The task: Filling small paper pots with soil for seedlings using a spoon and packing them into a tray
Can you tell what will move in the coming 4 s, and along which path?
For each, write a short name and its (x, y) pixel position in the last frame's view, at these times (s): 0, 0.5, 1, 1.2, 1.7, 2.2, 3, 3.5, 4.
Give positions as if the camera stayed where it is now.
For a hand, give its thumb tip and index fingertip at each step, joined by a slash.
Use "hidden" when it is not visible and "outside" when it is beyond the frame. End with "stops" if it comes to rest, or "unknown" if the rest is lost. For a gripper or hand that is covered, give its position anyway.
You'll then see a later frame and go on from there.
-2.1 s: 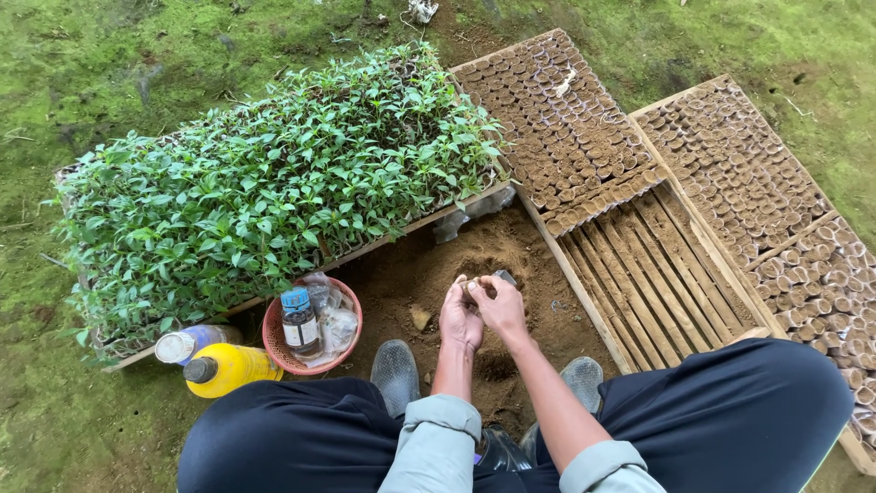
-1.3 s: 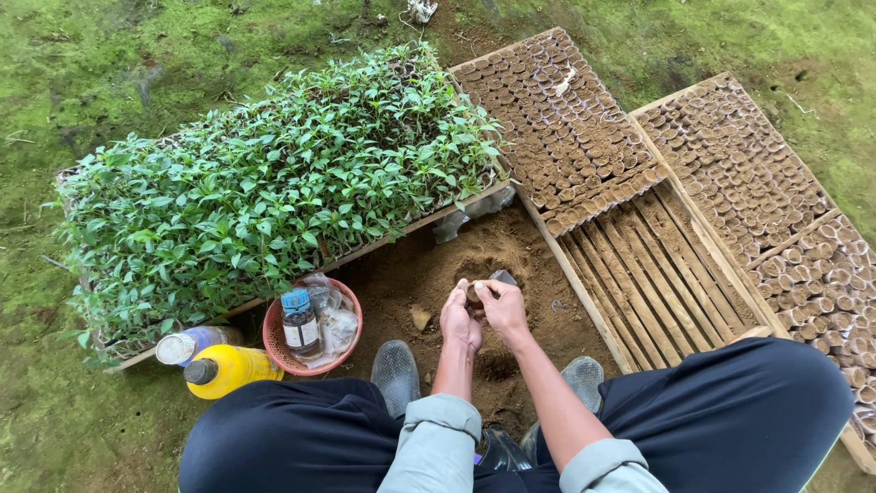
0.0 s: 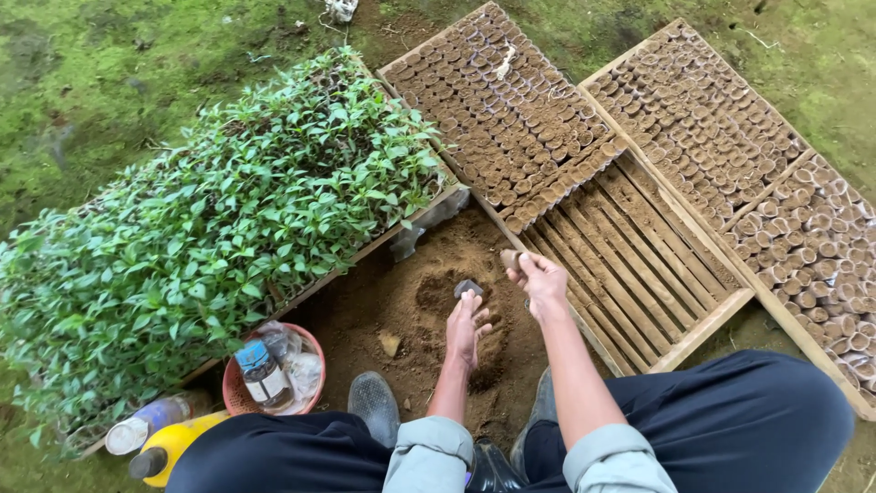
small soil-filled seedling pot: (512, 260) (527, 236) (523, 234) (523, 234) (527, 243) stops
small translucent seedling pot sleeve: (468, 288) (468, 288) (468, 288) (468, 288) (468, 288) (464, 295) (440, 330) stops
left hand: (464, 291)/(470, 289) (472, 286)/(477, 285) (474, 285)/(477, 284) (472, 286)/(475, 285) (448, 301)/(455, 305) (429, 317)/(444, 329) (423, 319)/(431, 323) (433, 324)/(424, 319) (436, 327)/(421, 318)
right hand: (526, 253)/(524, 249) (534, 228)/(534, 226) (525, 229)/(527, 228) (525, 231)/(527, 229) (534, 238)/(538, 235) (472, 299)/(482, 295) (448, 320)/(447, 302) (445, 302)/(449, 303) (446, 326)/(445, 326)

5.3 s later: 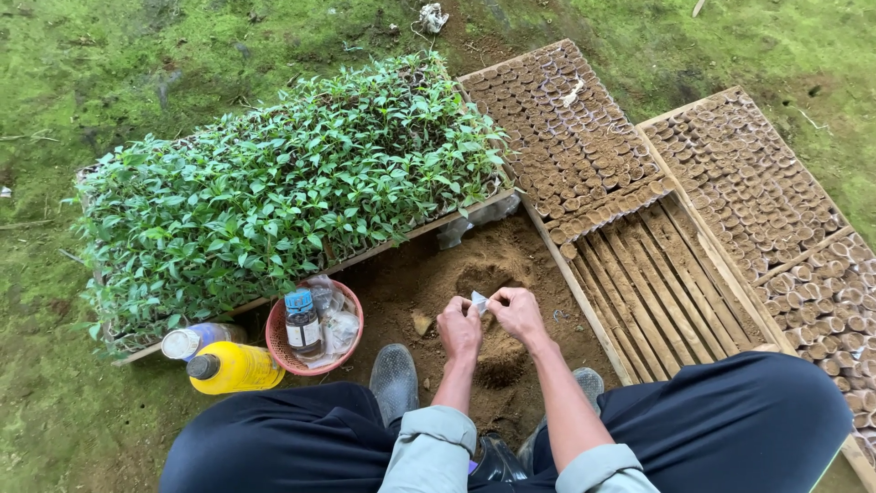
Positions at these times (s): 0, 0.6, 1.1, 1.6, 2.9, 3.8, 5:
left hand: (477, 310)/(479, 309) (472, 309)/(474, 308) (458, 309)/(463, 308) (459, 308)/(463, 308) (468, 310)/(472, 309) (470, 307)/(474, 305) (458, 289)/(462, 287)
right hand: (488, 307)/(486, 309) (481, 306)/(480, 307) (472, 330)/(490, 305) (481, 330)/(475, 326) (481, 299)/(476, 296) (488, 312)/(477, 307) (479, 314)/(476, 311)

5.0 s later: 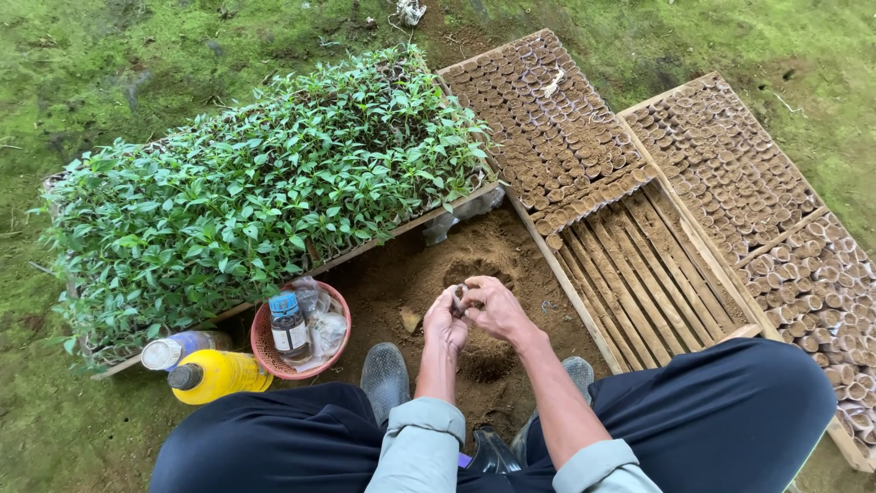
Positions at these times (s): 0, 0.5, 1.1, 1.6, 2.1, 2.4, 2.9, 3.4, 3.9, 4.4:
right hand: (469, 314)/(465, 311) (477, 309)/(478, 298) (471, 338)/(470, 340) (470, 286)/(475, 292) (477, 294)/(476, 290) (480, 282)/(477, 279) (480, 286)/(472, 279) (478, 298)/(468, 291) (475, 301)/(468, 295) (476, 295)/(465, 289)

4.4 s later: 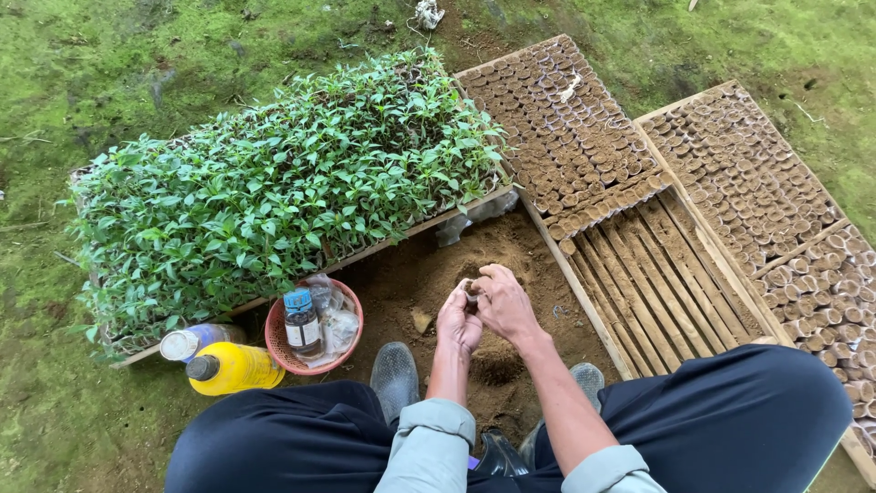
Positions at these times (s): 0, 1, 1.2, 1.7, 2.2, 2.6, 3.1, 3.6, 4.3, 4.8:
right hand: (484, 296)/(474, 290) (479, 348)/(481, 336) (485, 339)/(482, 336) (490, 284)/(489, 277) (489, 291)/(482, 280) (488, 297)/(476, 284) (489, 298)/(473, 285) (490, 307)/(487, 295) (488, 338)/(482, 336) (484, 290)/(484, 281)

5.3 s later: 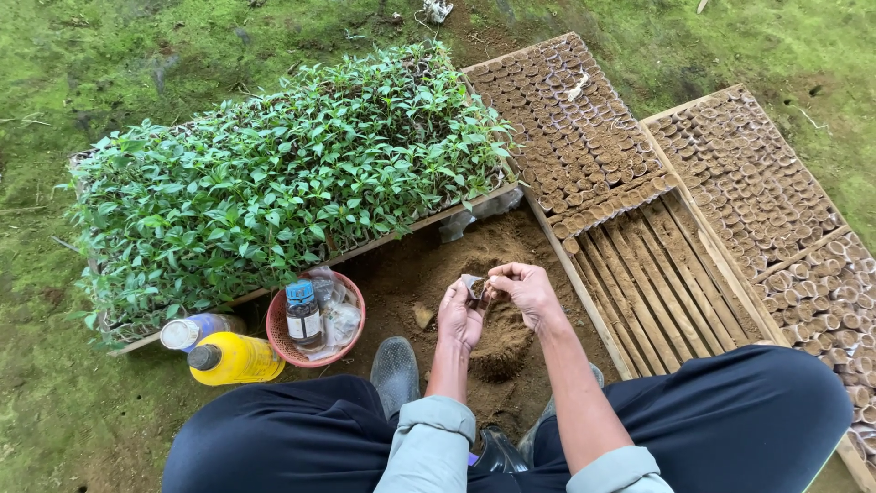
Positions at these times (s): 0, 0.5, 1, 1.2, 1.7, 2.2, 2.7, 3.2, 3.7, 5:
right hand: (492, 279)/(492, 271) (487, 281)/(486, 274) (486, 281)/(484, 274) (488, 283)/(484, 274) (485, 285)/(479, 276) (484, 300)/(472, 285) (477, 333)/(475, 315) (483, 316)/(480, 310) (473, 286)/(468, 278) (481, 280)/(483, 278)

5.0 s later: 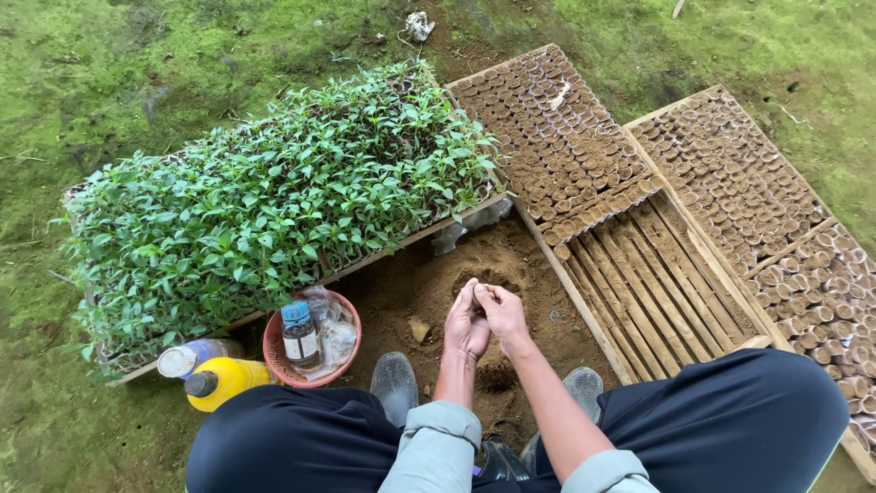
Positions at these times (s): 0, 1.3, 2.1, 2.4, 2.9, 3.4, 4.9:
small translucent seedling pot sleeve: (478, 300) (473, 299) (478, 300) (480, 298) (491, 293) (507, 303) (575, 244)
left hand: (467, 289)/(472, 280) (457, 289)/(464, 282) (466, 287)/(471, 278) (467, 288)/(472, 278) (467, 288)/(476, 279) (492, 285)/(499, 277) (514, 286)/(510, 294)
right hand: (478, 291)/(480, 289) (491, 299)/(491, 288) (480, 287)/(484, 284) (486, 284)/(488, 281) (491, 286)/(493, 283) (522, 286)/(522, 282) (570, 236)/(575, 234)

